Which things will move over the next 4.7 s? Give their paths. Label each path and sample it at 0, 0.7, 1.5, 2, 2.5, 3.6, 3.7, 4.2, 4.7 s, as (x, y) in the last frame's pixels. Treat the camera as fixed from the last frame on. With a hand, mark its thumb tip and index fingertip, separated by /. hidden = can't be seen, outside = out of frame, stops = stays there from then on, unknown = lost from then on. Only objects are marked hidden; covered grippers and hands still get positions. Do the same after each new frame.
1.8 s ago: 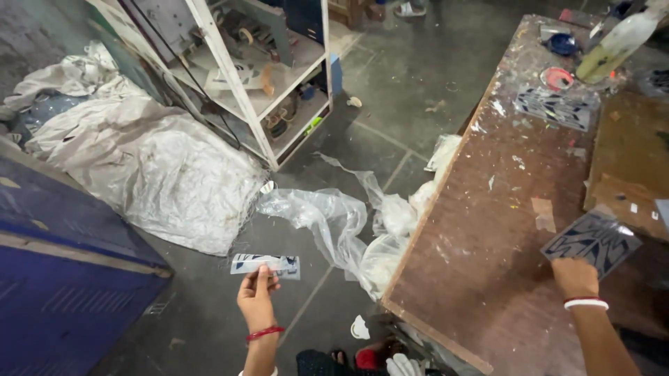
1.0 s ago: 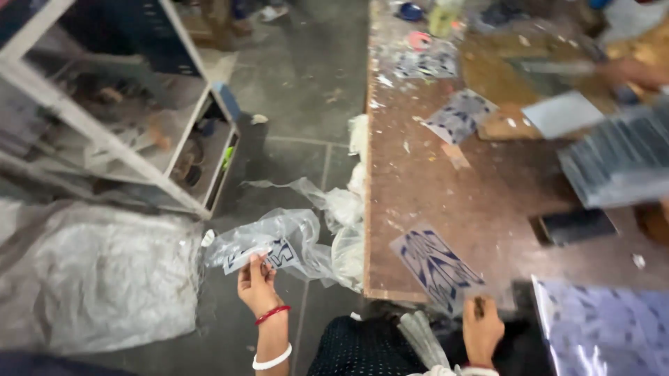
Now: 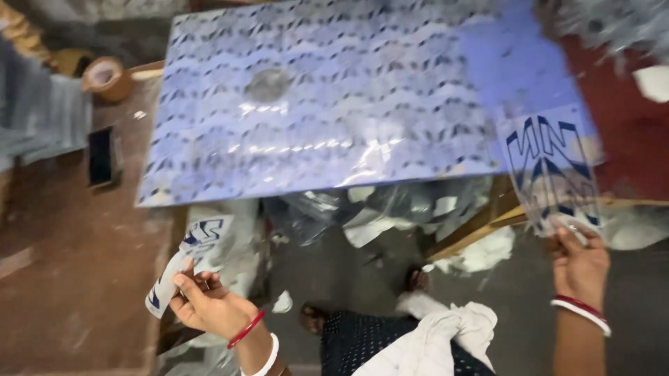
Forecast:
clear sheet with navy print: (551, 172) (483, 47) (504, 42) (504, 42) (504, 42) (504, 42) (504, 42) hidden hidden
clear sheet with navy print: (188, 261) (265, 312) (385, 198) (603, 42) (508, 120) (510, 113) (510, 113) hidden hidden
clear sheet with navy print: hidden hidden hidden hidden hidden hidden hidden (69, 224) (38, 246)
left hand: (173, 280)/(181, 276) (257, 337)/(264, 324) (384, 208)/(379, 204) (596, 73)/(587, 63) (454, 222)/(449, 213) (429, 214)/(423, 206) (425, 216)/(417, 207) (331, 247)/(326, 240) (194, 365)/(189, 359)
right hand: (559, 231)/(569, 223) (483, 78)/(490, 72) (498, 144)/(489, 158) (631, 45)/(626, 49) (519, 157)/(520, 156) (493, 194)/(488, 196) (473, 200)/(469, 204) (319, 224)/(318, 227) (131, 229)/(134, 226)

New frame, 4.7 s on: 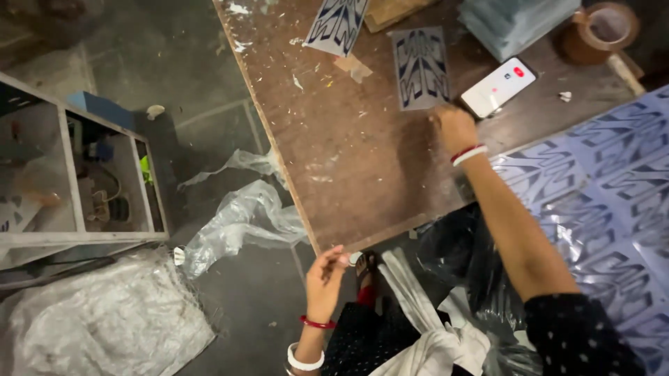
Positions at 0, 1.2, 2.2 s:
clear sheet with navy print: (420, 69) (400, 117) (426, 173)
left hand: (343, 261)/(343, 249) (351, 213)/(350, 203) (437, 231)/(436, 224)
right hand: (432, 117)/(434, 117) (421, 178)/(424, 177) (441, 215)/(442, 209)

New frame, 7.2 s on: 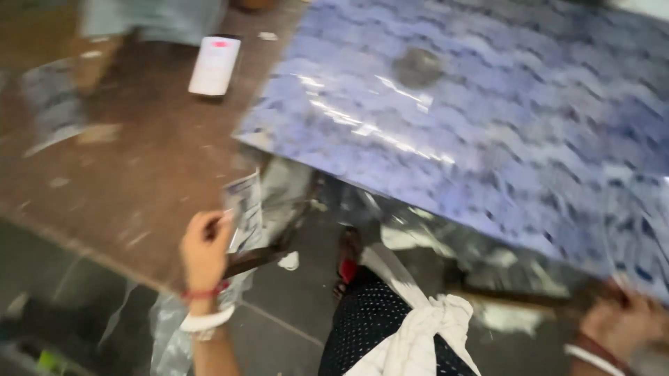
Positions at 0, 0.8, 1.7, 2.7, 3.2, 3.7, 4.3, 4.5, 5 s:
clear sheet with navy print: (244, 212) hidden (312, 239) (419, 235) (611, 219) outside outside outside outside
clear sheet with navy print: (632, 235) outside outside stops
right hand: (668, 302)/outside outside outside (434, 196)/(425, 196) (606, 119)/(597, 124) outside outside outside outside

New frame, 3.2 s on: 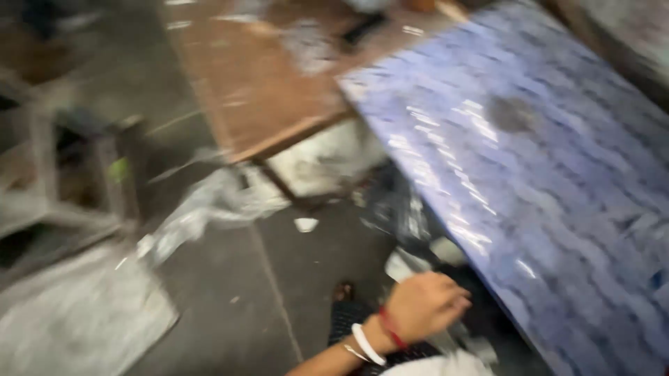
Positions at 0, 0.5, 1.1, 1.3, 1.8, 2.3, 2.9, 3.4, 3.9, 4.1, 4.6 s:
clear sheet with navy print: (561, 329) outside outside outside outside stops
clear sheet with navy print: (308, 45) (308, 45) (308, 45) (308, 45) (308, 45) (308, 45) (310, 66) (314, 75) (317, 116) (382, 163) outside
left hand: (465, 303)/(463, 299) (487, 315)/(494, 305) (508, 330)/(518, 320) (506, 331)/(516, 320) (503, 331)/(513, 318) (366, 224)/(364, 213) (276, 190)/(277, 184) (244, 156)/(245, 151) (275, 128)/(314, 119) (323, 127)/(374, 123) (578, 315)/(616, 348)
right hand: (658, 278)/(645, 278) outside outside outside outside (486, 211)/(486, 207) (327, 87)/(327, 85) (327, 96)/(327, 95) (340, 118)/(343, 115) (401, 202)/(408, 197) outside

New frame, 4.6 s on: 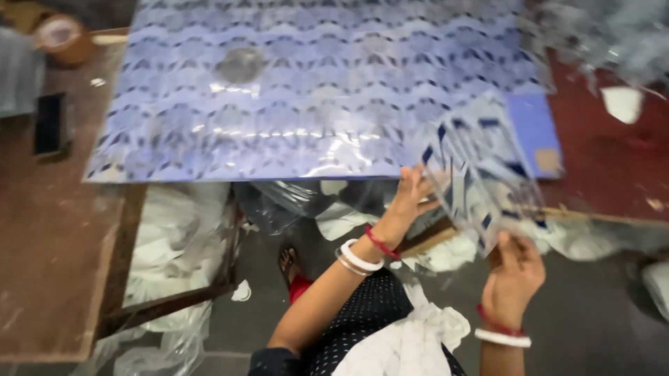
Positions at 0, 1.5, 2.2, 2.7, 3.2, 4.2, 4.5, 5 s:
clear sheet with navy print: (483, 172) (553, 154) hidden hidden hidden hidden hidden hidden
left hand: (399, 173)/(433, 161) (365, 298)/(365, 287) outside outside outside outside outside outside
right hand: (503, 237)/(509, 232) (530, 199)/(529, 208) outside outside outside outside outside outside

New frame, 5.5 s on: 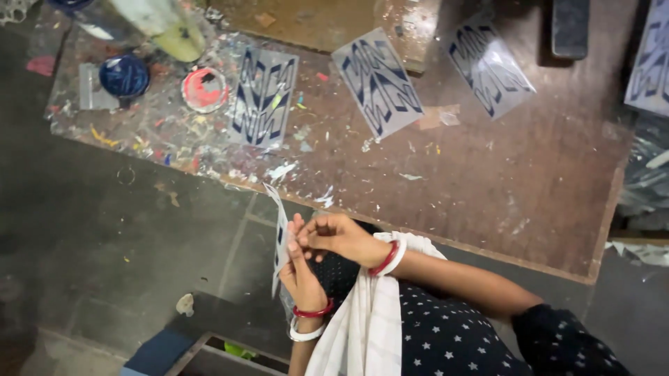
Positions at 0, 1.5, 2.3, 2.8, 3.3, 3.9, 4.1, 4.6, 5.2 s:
clear sheet with navy print: (279, 240) (242, 239) (225, 235) (228, 255) (227, 261) (254, 281) (244, 292) (137, 248) (123, 233)
clear sheet with navy print: (489, 68) (354, 208) (275, 237) (254, 252) (256, 253) (274, 274) (258, 277) (158, 230) (152, 218)
clear sheet with navy print: (377, 82) (377, 82) (377, 82) (380, 92) (386, 99) (337, 136) (242, 236) (231, 328) (238, 325)
left hand: (292, 244)/(293, 222) (270, 223)/(276, 208) (243, 244)/(250, 233) (227, 260)/(237, 250) (233, 264)/(241, 253) (246, 285)/(251, 276) (242, 288)/(247, 283) (137, 265)/(142, 252) (102, 245)/(107, 225)
right hand: (312, 235)/(306, 236) (345, 190)/(336, 186) (347, 173)/(333, 162) (397, 142)/(395, 138) (347, 75)/(337, 75) (313, 117)/(312, 110) (250, 218)/(238, 214) (251, 276)/(242, 278) (264, 263)/(254, 265)

